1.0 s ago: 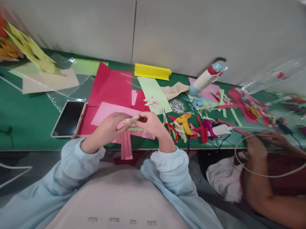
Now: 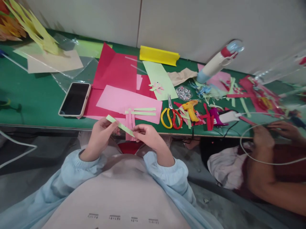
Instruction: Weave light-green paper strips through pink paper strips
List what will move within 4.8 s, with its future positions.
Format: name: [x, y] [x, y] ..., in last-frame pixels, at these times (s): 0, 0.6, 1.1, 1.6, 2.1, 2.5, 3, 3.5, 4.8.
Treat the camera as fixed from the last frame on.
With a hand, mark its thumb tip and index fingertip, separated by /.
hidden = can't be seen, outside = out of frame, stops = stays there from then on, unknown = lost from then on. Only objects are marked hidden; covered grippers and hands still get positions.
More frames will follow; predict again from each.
folded light-green paper strip: [121, 126] [134, 128] [135, 127] [136, 132] [135, 144] [140, 145] [137, 149] stops
left hand: [120, 121]/[117, 124] [124, 125]/[121, 129] [123, 124]/[122, 127] [126, 131]/[121, 136] [127, 143]/[122, 148] [124, 138]/[121, 143] [123, 135]/[122, 136] [125, 137]/[133, 135] [129, 134]/[132, 132]
right hand: [131, 135]/[131, 133] [145, 129]/[143, 127] [146, 127]/[146, 124] [144, 133]/[143, 131] [145, 143]/[144, 139] [146, 145]/[147, 145] [145, 148]/[145, 147] [145, 150]/[144, 149] [137, 149]/[129, 143]

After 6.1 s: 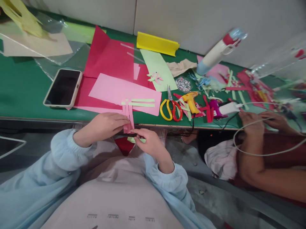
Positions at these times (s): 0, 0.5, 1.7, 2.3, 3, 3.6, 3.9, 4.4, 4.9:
folded light-green paper strip: [133, 140] [133, 141] [140, 128] [138, 129] stops
right hand: [136, 138]/[128, 132] [135, 138]/[128, 128] [146, 126]/[145, 125] [147, 127]/[144, 126] [146, 125]/[144, 124] [141, 128]/[142, 124] stops

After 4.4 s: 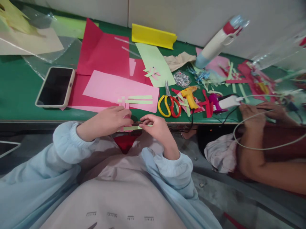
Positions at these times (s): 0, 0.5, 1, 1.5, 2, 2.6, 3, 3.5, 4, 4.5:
left hand: [126, 122]/[129, 124] [124, 122]/[127, 124] [126, 123]/[127, 124] [127, 123]/[130, 121] [128, 129]/[129, 124] [129, 128]/[132, 123] [130, 128]/[132, 122] [130, 129]/[133, 120] [127, 121]/[129, 123] [123, 121]/[128, 125]
right hand: [140, 125]/[140, 121] [140, 125]/[140, 121] [141, 125]/[138, 123] [137, 126]/[134, 125] [137, 125]/[135, 122] [137, 125]/[134, 123] [137, 124]/[131, 124] [137, 124]/[130, 124] [137, 124]/[130, 124] [136, 126]/[135, 125]

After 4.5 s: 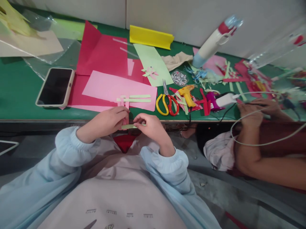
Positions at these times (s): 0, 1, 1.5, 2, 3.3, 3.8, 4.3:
folded light-green paper strip: [131, 127] [130, 120] [132, 114] [131, 111] [132, 111] [123, 111] [134, 115]
woven pink and green paper strips: [123, 102] [123, 105] [123, 104] [122, 104] [120, 109] [120, 110] [123, 115]
left hand: [122, 119]/[126, 123] [127, 126]/[133, 129] [130, 124]/[133, 130] [129, 126]/[133, 131] [124, 128]/[132, 129] [121, 119]/[128, 124] [127, 126]/[129, 134]
right hand: [135, 124]/[134, 123] [135, 119]/[135, 117] [136, 112]/[137, 111] [135, 109]/[136, 108] [137, 106]/[138, 108] [128, 108]/[127, 110] [132, 124]/[133, 129]

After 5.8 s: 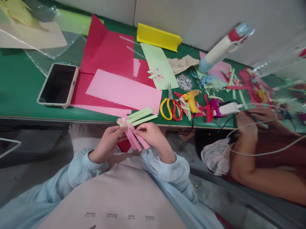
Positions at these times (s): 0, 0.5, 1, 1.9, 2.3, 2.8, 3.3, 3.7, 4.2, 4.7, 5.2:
folded light-green paper strip: [141, 121] [136, 127] [137, 128] [136, 128] [135, 126] [135, 125] [134, 125] [134, 121] [137, 115] stops
woven pink and green paper strips: [126, 123] [123, 126] [123, 124] [122, 123] [121, 123] [121, 123] [121, 123] [120, 119] [125, 111] [126, 111] [129, 113]
left hand: [129, 126]/[130, 131] [131, 130]/[131, 132] [130, 130]/[130, 132] [128, 129]/[129, 129] [128, 128]/[129, 128] [128, 127]/[129, 129] [126, 127]/[128, 128] [126, 122]/[128, 124] [131, 116]/[133, 120] unknown
right hand: [134, 131]/[134, 135] [135, 118]/[133, 119] [131, 117]/[132, 120] [132, 123]/[141, 119] [131, 126]/[140, 120] [131, 125]/[139, 121] [129, 122]/[139, 122] [128, 116]/[131, 116] [127, 115]/[137, 110] [128, 116]/[126, 115] [131, 116]/[128, 115]

